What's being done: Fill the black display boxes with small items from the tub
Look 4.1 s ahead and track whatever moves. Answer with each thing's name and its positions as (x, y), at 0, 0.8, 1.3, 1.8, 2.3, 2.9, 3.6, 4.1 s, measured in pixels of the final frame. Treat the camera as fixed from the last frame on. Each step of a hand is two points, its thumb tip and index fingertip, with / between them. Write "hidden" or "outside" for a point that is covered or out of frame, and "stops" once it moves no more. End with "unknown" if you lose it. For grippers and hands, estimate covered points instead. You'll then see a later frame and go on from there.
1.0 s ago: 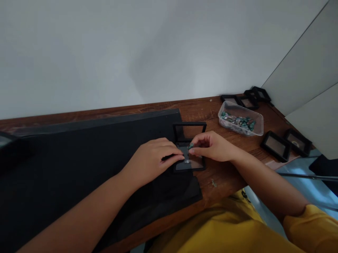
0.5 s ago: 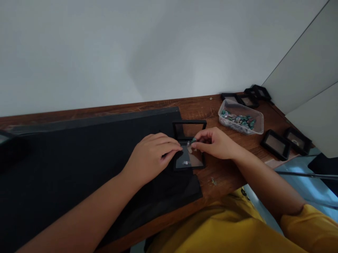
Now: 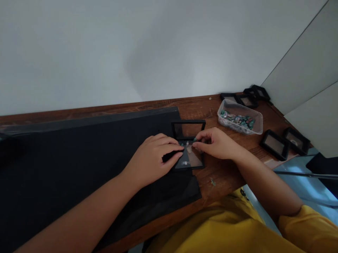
left hand: (180, 150)/(183, 150) (181, 147)/(181, 145) (180, 147)/(180, 147) (180, 148)/(178, 150) (181, 147)/(182, 148) (183, 149)/(183, 147) (180, 144)/(183, 145) (180, 143)/(182, 144)
right hand: (192, 145)/(196, 148) (192, 144)/(193, 149) (192, 143)/(192, 142) (193, 145)/(192, 141) (198, 143)/(191, 137) (206, 140)/(199, 136) (199, 145)/(195, 144) (199, 147)/(198, 145)

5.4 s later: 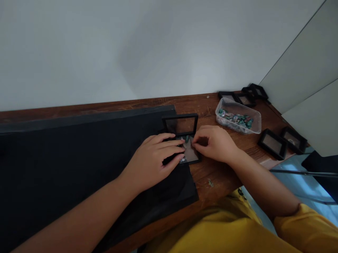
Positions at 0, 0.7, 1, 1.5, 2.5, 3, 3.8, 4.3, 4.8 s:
silver press-on nail: hidden hidden hidden hidden (180, 152) (172, 146) stops
left hand: (181, 152)/(184, 151) (181, 152)/(186, 147) (181, 151)/(183, 148) (180, 150)/(183, 151) (180, 152)/(181, 150) (170, 144)/(172, 149) (170, 143)/(170, 140) (172, 144)/(175, 145) (177, 147)/(170, 143)
right hand: (195, 144)/(194, 146) (195, 144)/(193, 138) (195, 144)/(192, 139) (193, 145)/(191, 140) (193, 146)/(191, 140) (193, 147)/(191, 141) (193, 146)/(191, 141) (192, 144)/(190, 140) (190, 144)/(188, 139)

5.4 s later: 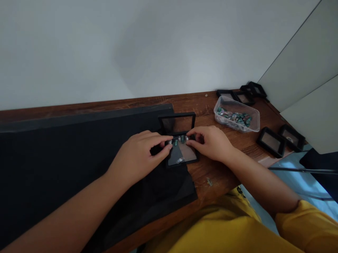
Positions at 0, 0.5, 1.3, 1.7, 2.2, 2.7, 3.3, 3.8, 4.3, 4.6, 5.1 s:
silver glitter press-on nail: (180, 160) (180, 160) (180, 160) (180, 160) (180, 160) (182, 160) (178, 160) (174, 159) (175, 154) (179, 149) (177, 155)
left hand: (171, 143)/(174, 140) (172, 141)/(174, 138) (171, 139)/(174, 136) (172, 140)/(174, 138) (172, 143)/(173, 137) (181, 158)/(185, 159) (182, 161)/(182, 162) (179, 160)/(180, 156) (173, 152)/(178, 153) (174, 149)/(177, 147) (176, 149)/(178, 147)
right hand: (188, 143)/(186, 138) (188, 141)/(186, 137) (188, 139)/(186, 135) (189, 142)/(186, 138) (187, 142)/(187, 138) (192, 134)/(191, 133) (191, 135)/(191, 133) (190, 136)/(190, 134) (189, 138)/(189, 136) (182, 154)/(179, 147) (177, 156)/(177, 156)

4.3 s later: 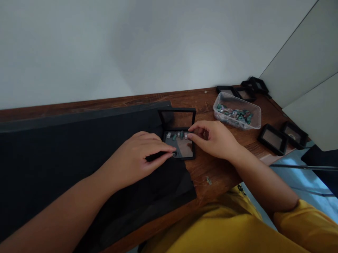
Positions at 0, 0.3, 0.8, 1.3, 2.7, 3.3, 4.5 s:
silver glitter press-on nail: (174, 153) (177, 148) (175, 154) (177, 150) (178, 154) (168, 147) (169, 150)
left hand: (171, 151)/(177, 152) (172, 147)/(175, 146) (174, 148)/(176, 146) (173, 153)/(179, 146) (181, 157)/(188, 148) (171, 149)/(174, 144) (169, 152)/(171, 150)
right hand: (188, 136)/(188, 135) (180, 153)/(178, 146) (174, 156)/(175, 155) (172, 151)/(182, 149) (177, 159)/(179, 162) (184, 139)/(187, 138) (194, 125)/(198, 127)

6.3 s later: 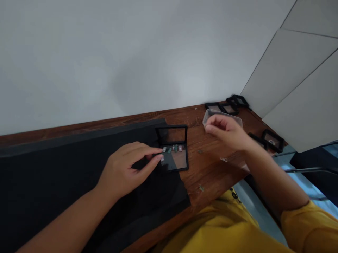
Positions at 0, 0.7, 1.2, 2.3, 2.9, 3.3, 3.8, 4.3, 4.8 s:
shiny beige press-on nail: hidden hidden (172, 163) (178, 160) (178, 161) (178, 161) (177, 162) (177, 159) (172, 161)
left hand: (160, 152)/(162, 153) (169, 161)/(171, 160) (170, 163)/(171, 165) (166, 157)/(168, 160) (167, 160)/(170, 162) (166, 161)/(170, 162) (164, 159)/(168, 157) (165, 160)/(168, 163) (166, 155)/(169, 159)
right hand: (203, 127)/(207, 130) (165, 168)/(167, 161) (169, 168)/(171, 154) (183, 157)/(178, 155) (182, 160)/(176, 159) (181, 164)/(174, 161) (180, 164)/(175, 158) (178, 162)/(175, 157) (171, 165)/(172, 162)

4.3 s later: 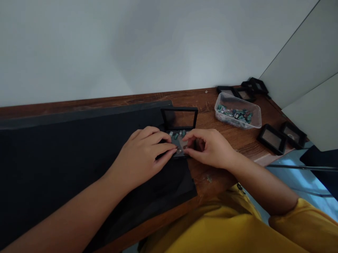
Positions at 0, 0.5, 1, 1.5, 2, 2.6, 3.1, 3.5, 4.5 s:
shiny beige press-on nail: (185, 147) (180, 148) (181, 147) (187, 136) (186, 137) (187, 144) (187, 145) (187, 144) (188, 147)
left hand: (172, 146)/(174, 150) (174, 142)/(176, 146) (177, 147)/(178, 151) (177, 149)/(179, 149) (178, 150)/(181, 151) (175, 147)/(176, 151) (175, 147)/(176, 150) (172, 145)/(176, 147) (175, 149)/(179, 148)
right hand: (186, 150)/(183, 144) (179, 153)/(180, 150) (178, 153)/(178, 150) (184, 141)/(182, 134) (184, 142)/(181, 134) (187, 148)/(185, 144) (187, 150)/(184, 145) (189, 149)/(185, 144) (191, 151)/(186, 147)

